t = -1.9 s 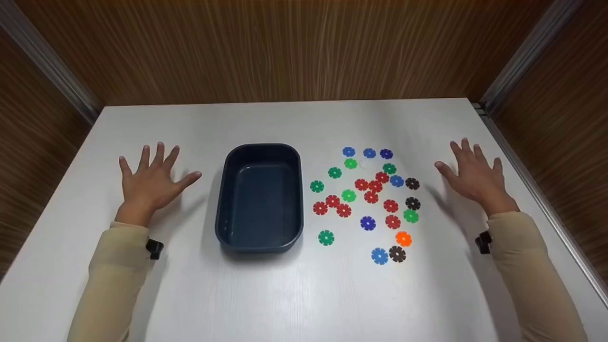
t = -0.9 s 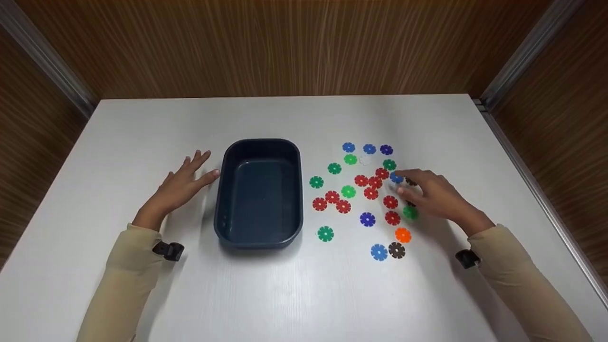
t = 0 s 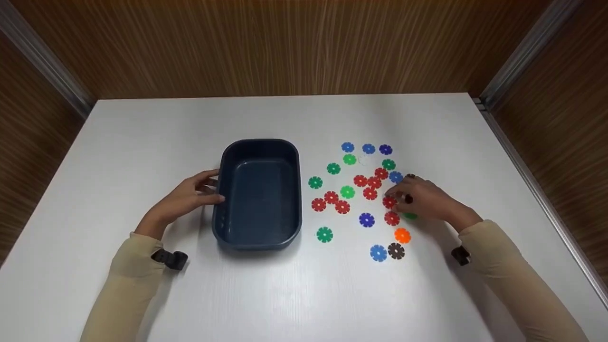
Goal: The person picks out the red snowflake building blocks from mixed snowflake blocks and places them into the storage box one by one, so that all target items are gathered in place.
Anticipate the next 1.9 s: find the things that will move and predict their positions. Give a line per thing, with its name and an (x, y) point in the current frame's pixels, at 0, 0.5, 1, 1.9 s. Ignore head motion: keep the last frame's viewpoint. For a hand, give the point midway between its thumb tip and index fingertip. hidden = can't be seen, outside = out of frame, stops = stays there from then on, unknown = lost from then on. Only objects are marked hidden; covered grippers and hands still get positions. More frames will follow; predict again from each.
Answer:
red snowflake block: (389, 202) (389, 202) (388, 202) (373, 176)
right hand: (395, 201) (394, 202) (394, 202) (379, 174)

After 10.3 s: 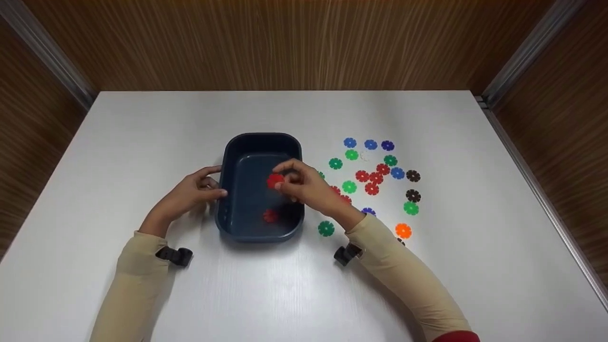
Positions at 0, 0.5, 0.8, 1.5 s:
red snowflake block: (275, 181) (282, 209) stops
right hand: (280, 177) (282, 179) (297, 177) (339, 179)

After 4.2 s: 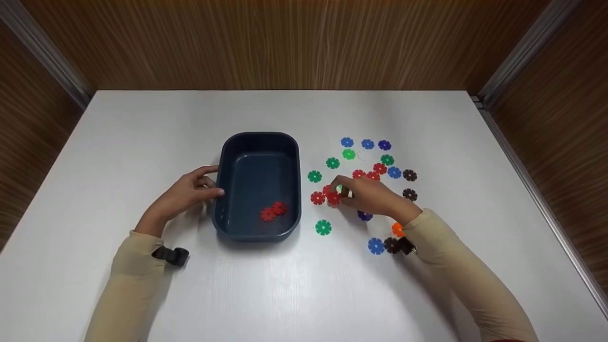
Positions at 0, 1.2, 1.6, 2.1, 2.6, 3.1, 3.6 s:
red snowflake block: (333, 198) (284, 168) (258, 177) (250, 191) (244, 215) stops
right hand: (340, 196) (292, 165) (267, 175) (257, 188) (254, 198) (269, 185) (314, 165)

